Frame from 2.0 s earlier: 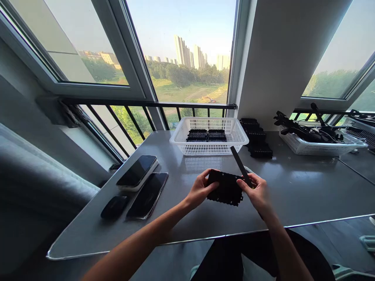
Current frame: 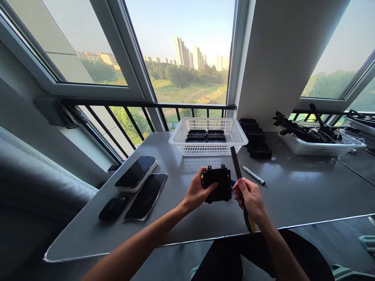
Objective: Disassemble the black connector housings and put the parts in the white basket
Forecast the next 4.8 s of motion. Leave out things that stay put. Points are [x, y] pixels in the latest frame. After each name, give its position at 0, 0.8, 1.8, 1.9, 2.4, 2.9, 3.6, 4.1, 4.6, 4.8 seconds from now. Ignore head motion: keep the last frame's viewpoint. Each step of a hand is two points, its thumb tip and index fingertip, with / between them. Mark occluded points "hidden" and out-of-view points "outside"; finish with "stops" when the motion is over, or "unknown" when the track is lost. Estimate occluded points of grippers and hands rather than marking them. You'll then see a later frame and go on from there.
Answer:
black connector housing: [217, 184] [215, 181] [215, 181] [214, 181] [213, 181] [212, 179] [217, 180] [222, 186] [216, 186] [215, 197]
flat file with yellow-black handle: [241, 187] [228, 193] [228, 193] [231, 191] [233, 191] [236, 190] [243, 185] [245, 187] [245, 187] [240, 191]
left hand: [219, 183]/[212, 175] [218, 183]/[209, 174] [217, 183]/[208, 174] [217, 182]/[208, 174] [216, 181]/[207, 172] [214, 180]/[206, 173] [215, 183]/[211, 179] [218, 190]/[220, 185] [215, 185]/[211, 184] [213, 191]/[208, 190]
right hand: [237, 179]/[233, 192] [224, 188]/[224, 205] [225, 188]/[225, 203] [226, 187]/[226, 202] [227, 186]/[228, 200] [231, 185]/[231, 200] [232, 184]/[236, 192] [227, 188]/[238, 189] [237, 178]/[237, 185] [230, 187]/[230, 185]

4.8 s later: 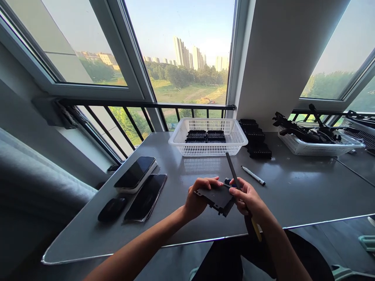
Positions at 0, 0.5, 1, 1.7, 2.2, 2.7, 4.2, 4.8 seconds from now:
black connector housing: [216, 198] [217, 186] [224, 180] [219, 169] [219, 171] [219, 172] [213, 173] [215, 173]
flat file with yellow-black handle: [240, 191] [244, 191] [246, 189] [246, 189] [239, 192] [238, 192] [254, 188] [254, 190]
left hand: [214, 191]/[209, 191] [213, 184]/[216, 183] [217, 181]/[218, 176] [211, 180]/[209, 169] [210, 174]/[208, 173] [212, 176]/[207, 175] [214, 178]/[205, 169] [216, 179]/[207, 170]
right hand: [230, 188]/[231, 185] [232, 185]/[235, 182] [233, 180]/[238, 183] [241, 183]/[246, 197] [231, 187]/[236, 200] [231, 187]/[237, 200] [246, 183]/[256, 196] [247, 184]/[257, 197]

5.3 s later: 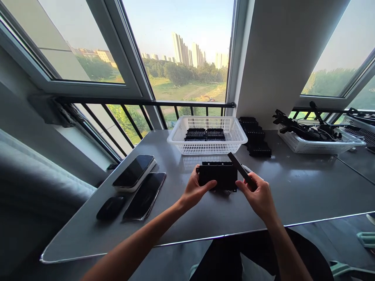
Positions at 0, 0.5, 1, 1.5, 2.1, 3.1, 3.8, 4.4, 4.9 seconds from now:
black connector housing: [217, 176] [220, 175] [227, 180] [216, 192] [213, 187] [213, 186] [210, 183] [215, 193] [217, 192]
flat file with yellow-black handle: [251, 183] [248, 186] [239, 194] [233, 200] [236, 198] [239, 196] [246, 193] [238, 194] [235, 194]
left hand: [218, 182]/[209, 173] [216, 182]/[208, 177] [226, 205]/[229, 193] [221, 193]/[206, 167] [212, 188]/[197, 176] [212, 186]/[195, 176] [209, 183]/[194, 173] [218, 190]/[201, 183] [220, 191]/[204, 192]
right hand: [237, 183]/[246, 189] [236, 182]/[237, 183] [225, 196]/[225, 174] [224, 205]/[216, 191] [229, 193]/[224, 196] [232, 191]/[226, 192] [235, 190]/[231, 193] [225, 193]/[224, 192] [220, 196]/[222, 189]

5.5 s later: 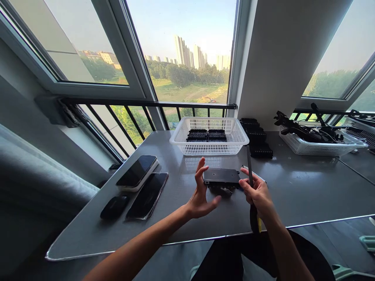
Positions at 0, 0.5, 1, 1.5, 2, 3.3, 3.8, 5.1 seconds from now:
flat file with yellow-black handle: [251, 186] [248, 185] [251, 183] [251, 191] [254, 193] [261, 192] [260, 192] [253, 194]
left hand: [220, 196]/[208, 168] [216, 176]/[207, 160] [216, 178]/[207, 168] [214, 181]/[211, 176] [215, 183]/[214, 180] [212, 180]/[210, 175] [214, 181]/[211, 176] [214, 185]/[215, 181]
right hand: [239, 180]/[241, 169] [235, 183]/[237, 173] [242, 181]/[239, 177] [244, 183]/[252, 197] [240, 187]/[249, 198] [248, 185]/[256, 196] [247, 186]/[255, 196] [241, 188]/[251, 200]

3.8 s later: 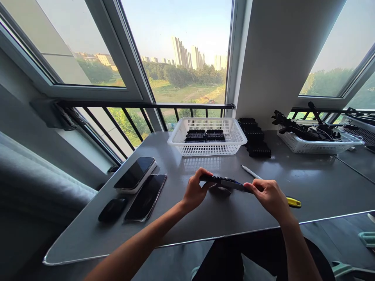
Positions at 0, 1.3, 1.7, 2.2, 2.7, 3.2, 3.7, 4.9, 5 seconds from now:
black connector housing: [217, 180] [220, 185] [222, 185] [220, 181] [214, 174] [202, 171] [202, 171] [208, 178] [209, 179]
flat file with yellow-black handle: [258, 191] [251, 193] [250, 190] [245, 188] [242, 187] [245, 182] [245, 185] stops
small gray cutter: [220, 188] [220, 188] [220, 188] [220, 188] [220, 188] [220, 188] [219, 185] [228, 172] [231, 171]
left hand: [213, 181]/[209, 177] [212, 185]/[214, 181] [218, 187]/[215, 181] [216, 185]/[207, 173] [205, 170]/[204, 159] [192, 163]/[204, 162] [190, 161]/[208, 160] [197, 165]/[217, 168] [198, 166]/[218, 169]
right hand: [245, 185]/[254, 196] [240, 188]/[249, 199] [235, 188]/[237, 182] [229, 190]/[231, 190] [232, 183]/[233, 175] [236, 176]/[236, 171] [223, 184]/[220, 175] [226, 173]/[224, 168] [229, 172]/[228, 163]

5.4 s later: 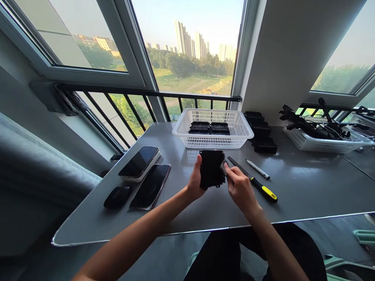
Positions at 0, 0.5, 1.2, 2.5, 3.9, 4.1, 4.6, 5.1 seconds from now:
black connector housing: [212, 169] [217, 174] [220, 179] [213, 170] [213, 171] [216, 173] [219, 181] [217, 175]
small gray cutter: [226, 170] [231, 167] [231, 170] [217, 181] [224, 186] [236, 171] [227, 174] [219, 178]
left hand: [199, 155]/[215, 153] [203, 156]/[220, 155] [213, 164]/[230, 168] [202, 172]/[215, 158] [199, 156]/[214, 150] [204, 158]/[220, 154] [212, 164]/[228, 163] [206, 159]/[222, 157]
right hand: [228, 177]/[220, 164] [234, 173]/[227, 158] [235, 176]/[228, 161] [219, 182]/[215, 168] [226, 184]/[218, 189] [235, 177]/[228, 166] [228, 181]/[224, 166] [221, 187]/[217, 173]

